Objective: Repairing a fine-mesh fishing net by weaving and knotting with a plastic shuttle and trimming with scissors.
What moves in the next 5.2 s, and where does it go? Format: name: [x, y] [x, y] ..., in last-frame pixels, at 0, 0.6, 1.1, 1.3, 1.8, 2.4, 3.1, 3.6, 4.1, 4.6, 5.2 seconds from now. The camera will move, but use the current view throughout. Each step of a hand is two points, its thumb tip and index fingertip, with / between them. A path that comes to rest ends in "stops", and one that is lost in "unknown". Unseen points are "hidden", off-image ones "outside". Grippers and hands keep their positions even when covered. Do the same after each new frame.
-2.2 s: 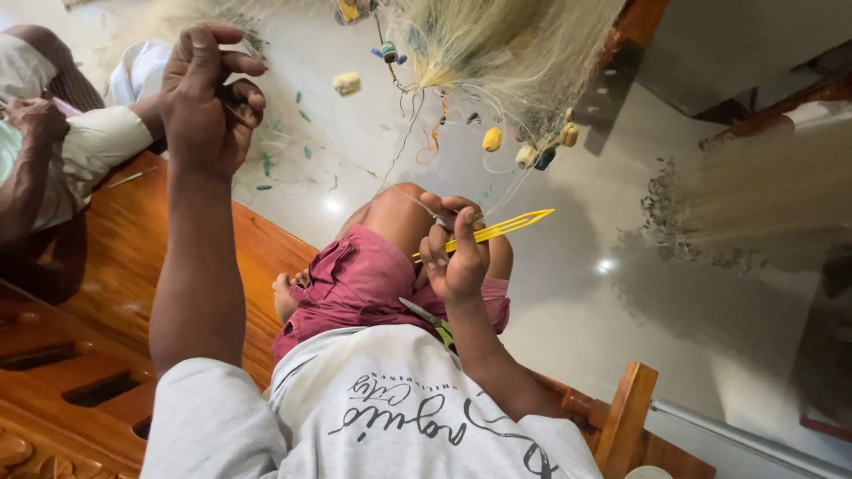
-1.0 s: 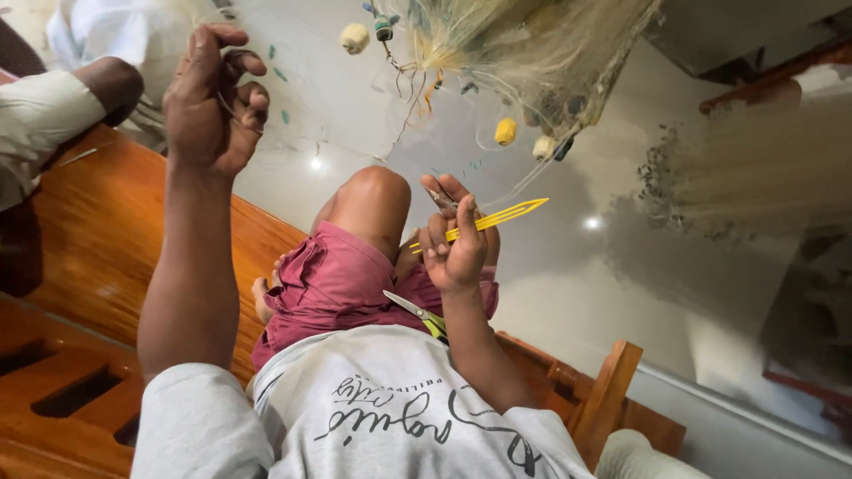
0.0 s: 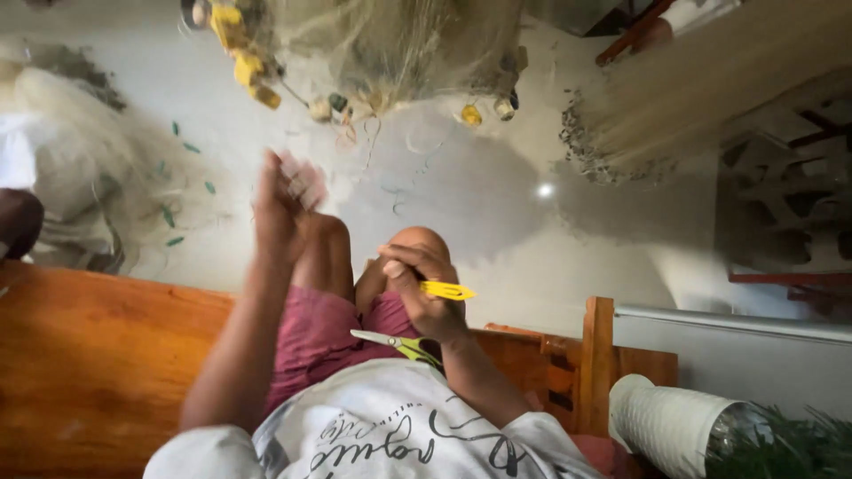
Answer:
yellow plastic netting shuttle: [437, 289] [447, 307] [487, 283] [484, 290] [494, 303] [492, 292] [615, 219] [380, 133] [387, 125] [395, 128] [394, 133]
fine-mesh fishing net with yellow floats: [393, 51] [393, 51] [414, 8] [414, 1] [419, 3] [406, 8] [374, 20] [355, 21] [340, 16] [348, 18] [354, 24]
left hand: [273, 160]/[292, 166] [373, 165]/[483, 181] [354, 131]/[366, 120] [365, 140]/[388, 150] [459, 148]/[521, 136] [413, 156]/[428, 160] [277, 159]/[282, 166] [302, 176]/[305, 181] [303, 174]/[311, 181] [311, 172]/[319, 178] [318, 173]/[323, 181]
right hand: [390, 267]/[382, 249] [399, 274]/[387, 258] [484, 282]/[440, 228] [467, 290]/[432, 237] [457, 278]/[447, 264] [475, 281]/[450, 247] [632, 228]/[598, 192] [390, 139]/[384, 121] [399, 125]/[391, 121] [406, 127]/[393, 127] [404, 133]/[400, 136]

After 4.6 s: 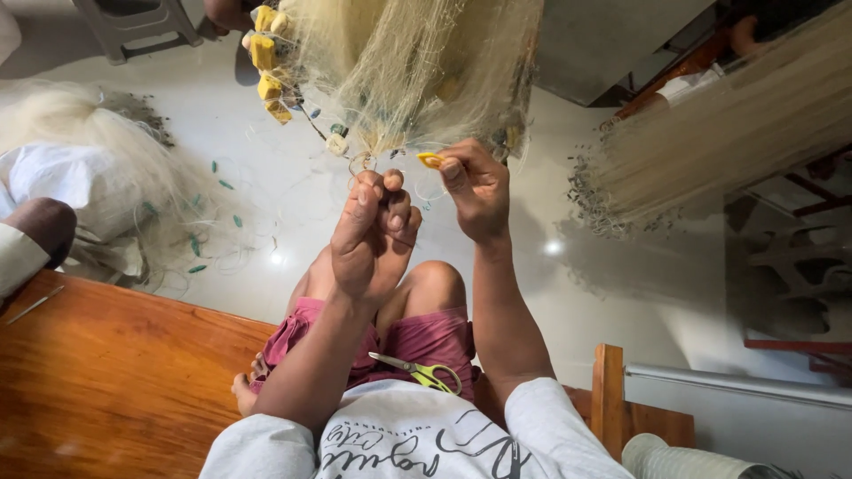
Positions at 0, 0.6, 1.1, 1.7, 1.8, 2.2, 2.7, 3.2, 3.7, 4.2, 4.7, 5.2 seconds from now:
yellow plastic netting shuttle: [437, 161] [435, 165] [434, 169] [448, 154] [457, 144] [685, 170] [570, 229] [470, 204] [537, 230] [639, 158] [474, 226] [476, 286]
fine-mesh fishing net with yellow floats: [410, 75] [414, 79] [419, 82] [426, 81] [424, 81] [418, 86] [415, 96] [418, 97] [413, 94] [421, 79] [409, 74] [410, 79]
left hand: [367, 190]/[373, 196] [372, 193]/[375, 199] [376, 195]/[380, 202] [386, 192]/[390, 197] [397, 191]/[397, 196] [420, 192]/[398, 193] [464, 193]/[398, 186] [449, 210]/[402, 199] [428, 197]/[401, 199] [383, 143]/[360, 151] [361, 147]/[341, 144] [353, 171]/[338, 159]
right hand: [447, 160]/[434, 161] [444, 165]/[439, 169] [445, 169]/[442, 173] [449, 183]/[470, 132] [444, 167]/[473, 119] [686, 183]/[684, 154] [556, 250]/[555, 215] [474, 209]/[466, 198] [541, 236]/[543, 217] [633, 168]/[642, 141] [464, 228]/[450, 213] [459, 280]/[442, 269]

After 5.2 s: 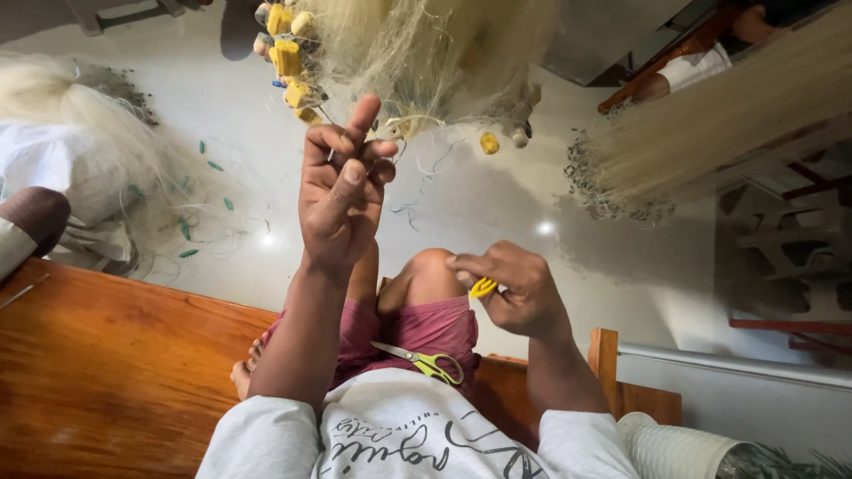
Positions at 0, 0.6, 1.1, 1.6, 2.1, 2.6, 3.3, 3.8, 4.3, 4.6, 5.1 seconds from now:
yellow plastic netting shuttle: [486, 285] [480, 333] [485, 332] [488, 325] [478, 328] [495, 330] [544, 156] [477, 146] [468, 173] [786, 139] [792, 149]
fine-mesh fishing net with yellow floats: [419, 64] [420, 67] [416, 64] [424, 47] [423, 50] [430, 43] [439, 41] [448, 28] [457, 38] [452, 45] [439, 54]
left hand: [359, 166]/[343, 152] [377, 204]/[358, 182] [388, 213]/[365, 195] [398, 202]/[370, 193] [399, 201]/[370, 194] [400, 222]/[357, 205] [392, 170]/[363, 178] [414, 155]/[384, 156] [451, 150]/[416, 149] [440, 152]/[414, 151] [432, 150]/[407, 154]
right hand: [467, 278]/[451, 267] [454, 325]/[436, 312] [456, 328]/[436, 319] [470, 309]/[439, 308] [457, 319]/[431, 313] [483, 310]/[450, 308] [544, 173]/[507, 130] [469, 128]/[479, 108] [483, 194]/[481, 165] outside outside

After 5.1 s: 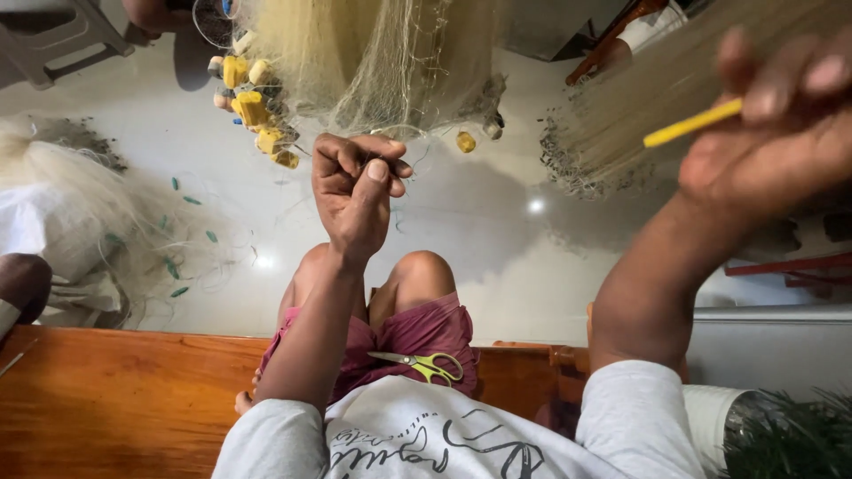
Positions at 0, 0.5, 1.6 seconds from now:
yellow plastic netting shuttle: [719, 114] [523, 212] [442, 123]
left hand: [378, 165]/[354, 172] [356, 166]/[332, 176] [342, 164]/[320, 184]
right hand: outside/[826, 82] [511, 223]/[510, 199] [397, 125]/[385, 142]

